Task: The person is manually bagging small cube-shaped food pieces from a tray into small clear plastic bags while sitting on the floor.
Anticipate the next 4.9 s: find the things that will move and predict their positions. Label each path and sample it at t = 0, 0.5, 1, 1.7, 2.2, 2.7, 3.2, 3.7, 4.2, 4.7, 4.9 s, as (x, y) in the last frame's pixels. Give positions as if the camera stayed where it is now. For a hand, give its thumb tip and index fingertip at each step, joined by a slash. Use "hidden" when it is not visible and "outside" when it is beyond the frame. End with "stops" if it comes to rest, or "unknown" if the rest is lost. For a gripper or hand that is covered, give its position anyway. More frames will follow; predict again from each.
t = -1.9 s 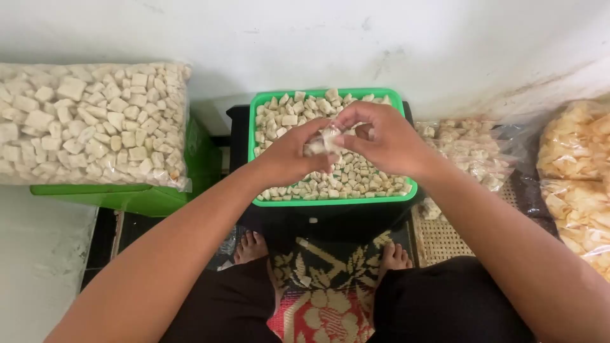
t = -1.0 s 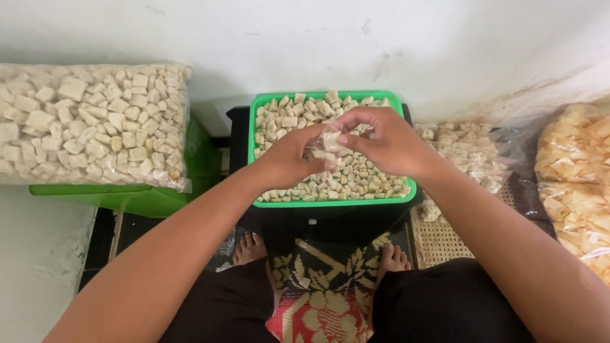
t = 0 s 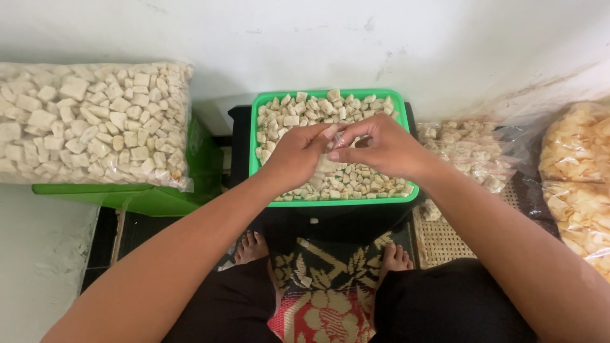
small clear zip bag: (330, 155) (330, 154) (326, 154) (329, 152) (322, 147) (319, 143) (312, 132) (295, 116) (280, 111) (262, 110) (259, 116)
pale food cube: (359, 127) (373, 120) (346, 140) (340, 133) hidden hidden hidden hidden hidden hidden hidden
left hand: (329, 131)/(344, 136) (324, 114)/(343, 152) (335, 117)/(352, 152) (331, 121)/(348, 140) (327, 109)/(344, 130) (306, 107)/(336, 120) (295, 94)/(328, 107) (263, 76)/(307, 81) (228, 74)/(297, 90) (209, 84)/(271, 89) (204, 84)/(280, 95)
right hand: (335, 158)/(336, 156) (380, 133)/(359, 110) (353, 142)/(351, 132) (342, 142)/(341, 142) (338, 138)/(336, 135) (373, 145)/(372, 143) (368, 180)/(360, 165) (344, 165)/(324, 157) (345, 170)/(336, 163) (311, 154)/(304, 136) (309, 146)/(302, 136)

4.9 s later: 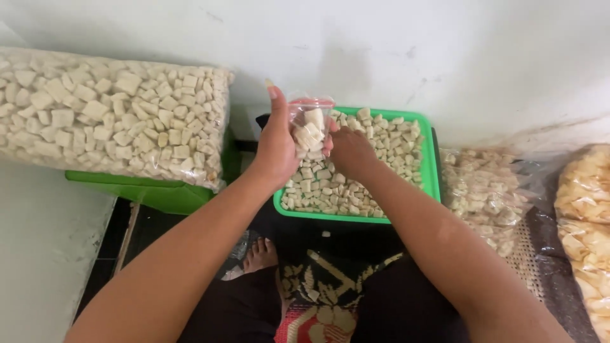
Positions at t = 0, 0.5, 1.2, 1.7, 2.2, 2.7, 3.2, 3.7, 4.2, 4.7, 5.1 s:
small clear zip bag: (310, 126) (345, 152) (439, 186) (431, 194) (402, 181) (405, 172) (396, 177) (381, 165) (363, 145) (359, 145) (369, 155)
pale food cube: hidden (375, 131) (455, 166) (438, 166) (423, 166) (408, 166) (401, 162) (422, 130) hidden hidden hidden
pale food cube: hidden hidden hidden hidden hidden hidden hidden hidden hidden (383, 179) (403, 149)
left hand: (265, 89)/(331, 108) (335, 107)/(366, 140) (458, 160)/(445, 194) (455, 153)/(434, 180) (410, 142)/(399, 180) (417, 187)/(416, 176) (412, 179)/(403, 164) (398, 157)/(396, 154) (356, 106)/(380, 144) (326, 98)/(380, 136) (348, 107)/(385, 145)
right hand: (337, 159)/(331, 148) (381, 137)/(391, 121) (454, 174)/(463, 166) (445, 181)/(448, 174) (411, 173)/(411, 161) (422, 166)/(422, 158) (422, 169)/(407, 172) (427, 139)/(426, 136) (402, 185)/(389, 177) (388, 183)/(380, 173) (402, 158)/(401, 142)

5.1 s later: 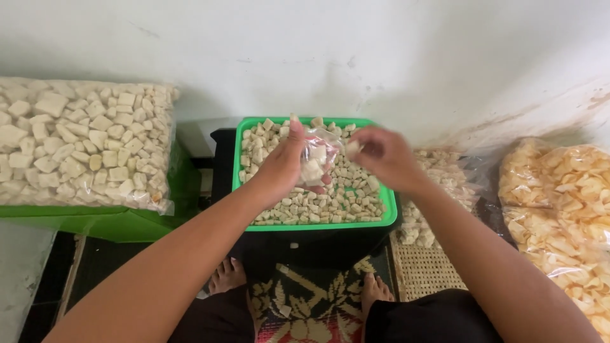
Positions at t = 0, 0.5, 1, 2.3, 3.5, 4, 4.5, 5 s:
small clear zip bag: (317, 158) (328, 172) (329, 177) (333, 166) (327, 172) (327, 163) (335, 168) (336, 170)
pale food cube: (353, 150) (337, 148) (333, 156) hidden hidden hidden hidden hidden
left hand: (290, 114)/(333, 148) (320, 133)/(343, 169) (327, 138)/(339, 168) (333, 141)/(348, 144) (337, 131)/(355, 160) (327, 131)/(348, 127) (331, 148)/(334, 145) (330, 158)/(330, 160)
right hand: (352, 158)/(350, 143) (345, 156)/(336, 133) (341, 151)/(336, 159) (347, 157)/(346, 149) (329, 166)/(325, 157) (336, 156)/(336, 151) (347, 154)/(347, 128) (349, 160)/(350, 157)

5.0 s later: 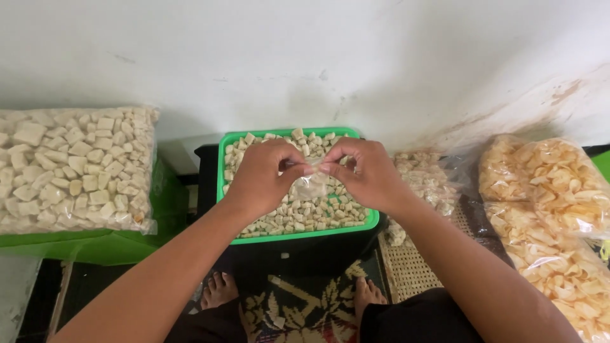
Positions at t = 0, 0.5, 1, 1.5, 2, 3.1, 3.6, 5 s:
small clear zip bag: (312, 179) (353, 178) (450, 149) (484, 177) (455, 191) hidden hidden hidden
left hand: (304, 167)/(306, 170) (345, 165)/(331, 170) (453, 146)/(432, 153) unknown
right hand: (324, 168)/(325, 166) (358, 166)/(360, 161) (423, 164)/(439, 142) (472, 186)/(487, 192) (441, 201)/(461, 200) outside outside (253, 258)/(227, 226)

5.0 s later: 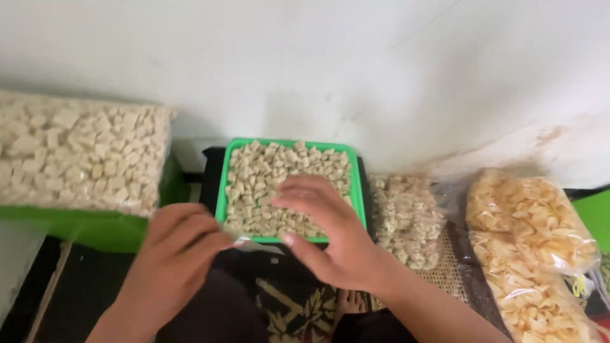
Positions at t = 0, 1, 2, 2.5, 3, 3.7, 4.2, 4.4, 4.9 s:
small clear zip bag: (253, 246) (329, 231) hidden hidden (288, 192) (290, 198) (303, 210) (300, 209) (285, 203)
left hand: (216, 248)/(231, 236) (317, 221)/(319, 219) (300, 269)/(303, 245) (308, 248)/(297, 235) (309, 205)/(303, 196) (310, 215)/(304, 200) (321, 235)/(315, 210) (316, 231)/(313, 207) (298, 197)/(309, 182)
right hand: (286, 235)/(271, 204) (334, 228)/(339, 222) (321, 276)/(297, 256) (323, 237)/(307, 233) (347, 199)/(342, 183) (343, 196)/(337, 185) (322, 213)/(310, 209) (332, 189)/(321, 189) (354, 215)/(344, 206)

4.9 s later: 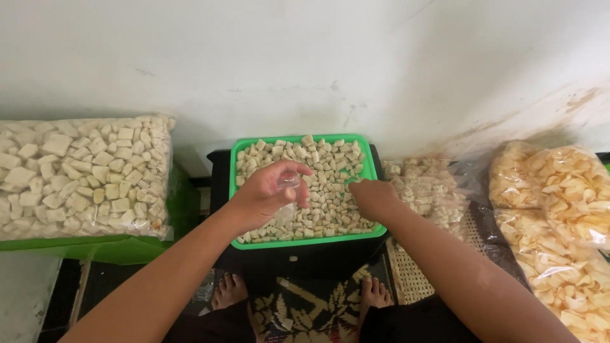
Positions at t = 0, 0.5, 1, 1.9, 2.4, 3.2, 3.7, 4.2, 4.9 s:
small clear zip bag: (287, 198) (297, 200) (300, 224) (298, 213) (295, 205) (296, 207) (304, 194) (285, 183) (300, 207)
left hand: (299, 192)/(312, 174) (311, 207)/(317, 191) (317, 201)/(320, 218) (303, 171)/(308, 202) (287, 161)/(304, 184) (292, 172)/(300, 190) (308, 190)/(322, 205) (259, 156)/(308, 170) (293, 180)/(319, 203)
right hand: (366, 200)/(355, 192) (334, 174)/(321, 169) (312, 213)/(310, 204) (310, 206)/(305, 209) (302, 210)/(305, 205) (315, 202)/(317, 196) (343, 171)/(334, 169) (359, 201)/(347, 193) (332, 177)/(329, 164)

